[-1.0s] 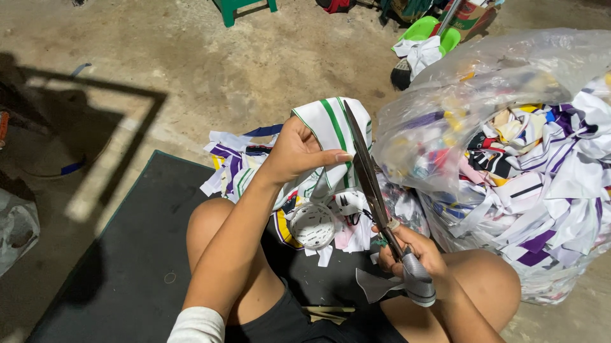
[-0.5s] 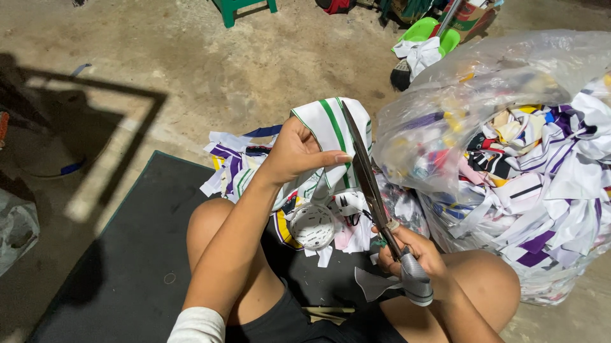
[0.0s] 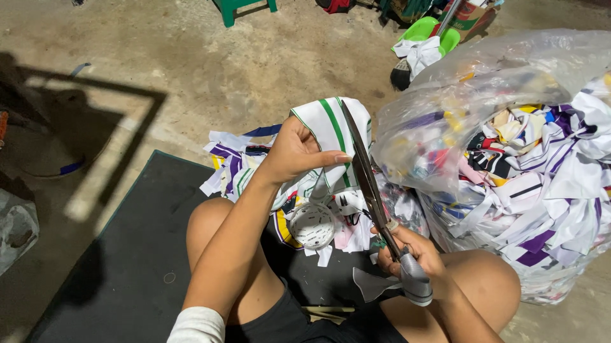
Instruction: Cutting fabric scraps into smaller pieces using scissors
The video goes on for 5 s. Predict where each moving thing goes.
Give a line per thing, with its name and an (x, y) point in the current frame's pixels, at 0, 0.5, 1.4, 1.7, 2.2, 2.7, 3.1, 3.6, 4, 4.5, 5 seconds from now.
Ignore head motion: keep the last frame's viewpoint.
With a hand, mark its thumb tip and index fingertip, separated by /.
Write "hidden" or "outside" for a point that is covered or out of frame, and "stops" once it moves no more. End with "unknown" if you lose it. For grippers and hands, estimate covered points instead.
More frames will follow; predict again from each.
large scissors with cloth-wrapped handle: (377, 212) (382, 213) (380, 212) (380, 211) (380, 211) (380, 211) (378, 210) (379, 210) (379, 210) (395, 176) (400, 125)
white fabric with green stripes: (331, 135) (331, 125) (330, 135) (330, 134) (331, 135) (330, 134) (329, 133) (330, 133) (330, 133) (300, 99) (346, 134)
left hand: (344, 162)/(348, 122) (345, 161)/(343, 108) (345, 163)/(343, 132) (346, 163)/(346, 128) (347, 163)/(347, 125) (345, 165)/(346, 121) (345, 165)/(343, 133) (346, 166)/(342, 137) (346, 166)/(348, 125) (319, 112)/(300, 87) (366, 154)/(354, 124)
right hand: (389, 264)/(374, 233) (390, 267)/(378, 228) (391, 264)/(376, 231) (385, 259)/(380, 242) (385, 260)/(377, 237) (384, 260)/(395, 256) (383, 256)/(379, 246) (384, 257)/(388, 253) (383, 259)/(381, 247) (386, 223)/(393, 206) (363, 166)/(391, 146)

